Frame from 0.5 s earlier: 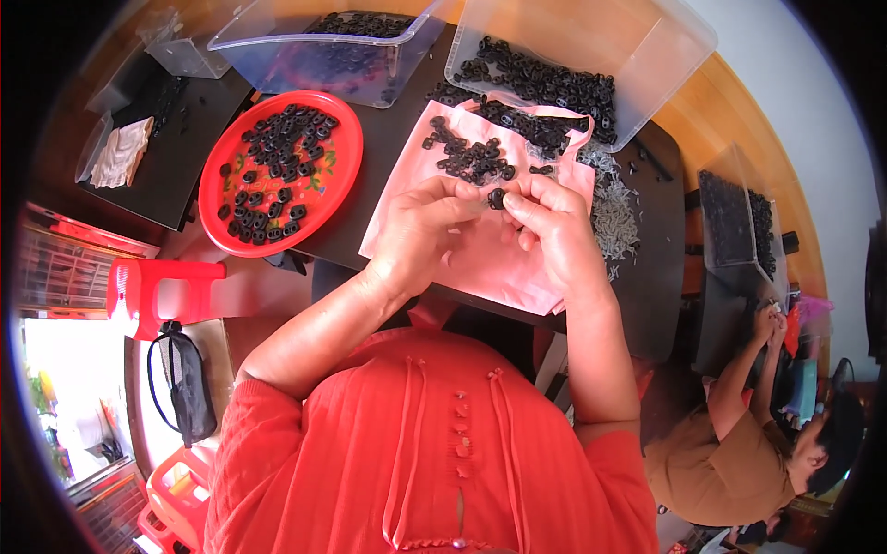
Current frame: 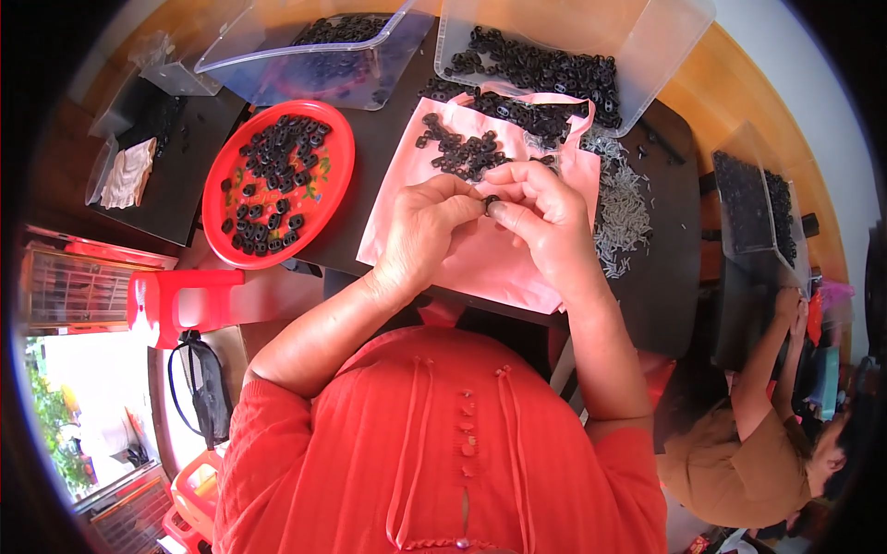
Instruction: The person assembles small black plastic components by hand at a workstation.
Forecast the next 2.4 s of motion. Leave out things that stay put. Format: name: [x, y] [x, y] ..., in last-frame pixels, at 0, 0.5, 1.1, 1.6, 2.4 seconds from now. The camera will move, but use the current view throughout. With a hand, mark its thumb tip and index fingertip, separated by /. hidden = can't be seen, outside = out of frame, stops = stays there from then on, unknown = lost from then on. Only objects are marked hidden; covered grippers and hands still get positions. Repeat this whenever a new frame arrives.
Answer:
black plastic ring component: [491, 202] [520, 217] hidden hidden hidden
small black plastic insert: hidden hidden [439, 219] [425, 222] [464, 227]
black plastic ring component: hidden hidden hidden [499, 252] [491, 233]
left hand: [479, 200]/[479, 209] [468, 185]/[469, 183] [432, 218]/[434, 206] [419, 221]/[415, 214] [460, 231]/[457, 235]
right hand: [496, 201]/[494, 185] [529, 208]/[527, 197] [506, 256]/[502, 248] [505, 259]/[514, 249] [489, 243]/[494, 233]

